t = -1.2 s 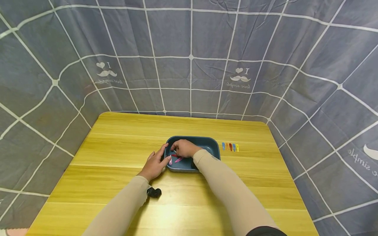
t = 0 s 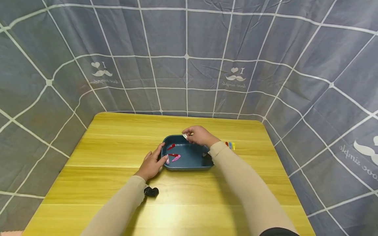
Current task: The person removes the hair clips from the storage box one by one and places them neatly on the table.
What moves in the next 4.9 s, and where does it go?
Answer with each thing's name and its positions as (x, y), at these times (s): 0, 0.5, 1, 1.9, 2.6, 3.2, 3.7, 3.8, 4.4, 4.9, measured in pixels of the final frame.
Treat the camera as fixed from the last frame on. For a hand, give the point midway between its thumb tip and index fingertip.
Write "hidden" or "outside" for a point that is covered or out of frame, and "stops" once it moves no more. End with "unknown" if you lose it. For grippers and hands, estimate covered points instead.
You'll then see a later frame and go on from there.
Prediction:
white hair clip: (185, 136) (202, 130) (223, 129) (238, 143) (237, 145) stops
right hand: (182, 136) (199, 130) (221, 129) (236, 142) (235, 145) (235, 145) (235, 145) (235, 145) (237, 144) (232, 133)

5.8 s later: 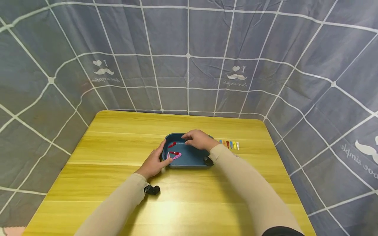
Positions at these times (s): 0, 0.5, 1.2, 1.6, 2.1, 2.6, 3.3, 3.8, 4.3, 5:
pink hair clip: (177, 157) (177, 157) (177, 157) (175, 156) (174, 153) (172, 153) (174, 151) (174, 148) (181, 143) (199, 131)
right hand: (181, 141) (171, 148) (170, 154) (169, 153) (171, 153) (170, 153) (173, 150) (172, 149) (177, 143) (195, 130)

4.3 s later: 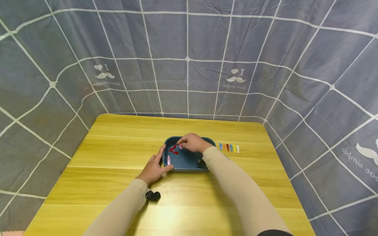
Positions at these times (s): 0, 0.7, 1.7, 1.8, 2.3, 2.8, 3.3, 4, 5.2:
pink hair clip: (181, 146) (198, 133) (243, 141) (244, 143) (243, 147) (242, 148) stops
right hand: (177, 145) (194, 132) (240, 140) (241, 142) (239, 147) (239, 148) (239, 147) (239, 147) (242, 143)

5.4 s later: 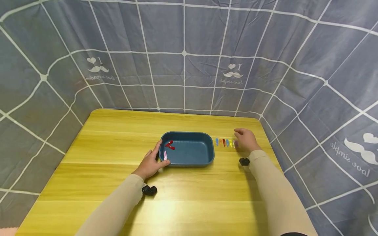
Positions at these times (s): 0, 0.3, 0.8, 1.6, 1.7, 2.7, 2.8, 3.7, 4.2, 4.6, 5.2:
red hair clip: (171, 147) (171, 147) (171, 147) (171, 147) (171, 147) (169, 148) (169, 148) (176, 136) (183, 136) (192, 133) (212, 121)
right hand: (233, 132) (218, 127) (195, 130) (170, 140) (168, 142) (165, 149) (165, 148) (172, 141) (178, 133) (189, 130) (210, 121)

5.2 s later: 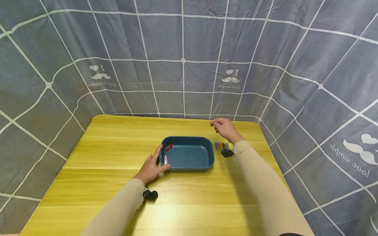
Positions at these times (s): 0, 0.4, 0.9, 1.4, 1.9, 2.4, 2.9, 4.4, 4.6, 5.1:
red hair clip: (211, 125) (225, 123) (241, 131) (242, 140) (240, 144) (240, 145) stops
right hand: (210, 124) (224, 123) (239, 132) (240, 141) (238, 145) (238, 147) (238, 147) (238, 146) (238, 146) (237, 138)

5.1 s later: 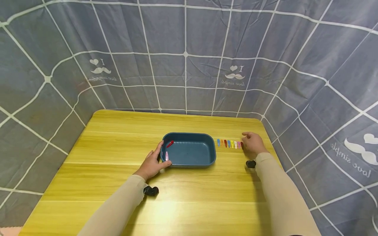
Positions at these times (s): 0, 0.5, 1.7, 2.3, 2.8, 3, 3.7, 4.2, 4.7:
red hair clip: (170, 144) (170, 144) (170, 144) (169, 145) (170, 147) (170, 147) (171, 146) (176, 142) (186, 133)
right hand: (240, 136) (203, 130) (169, 146) (170, 147) (170, 149) (170, 149) (169, 147) (172, 143) (183, 134)

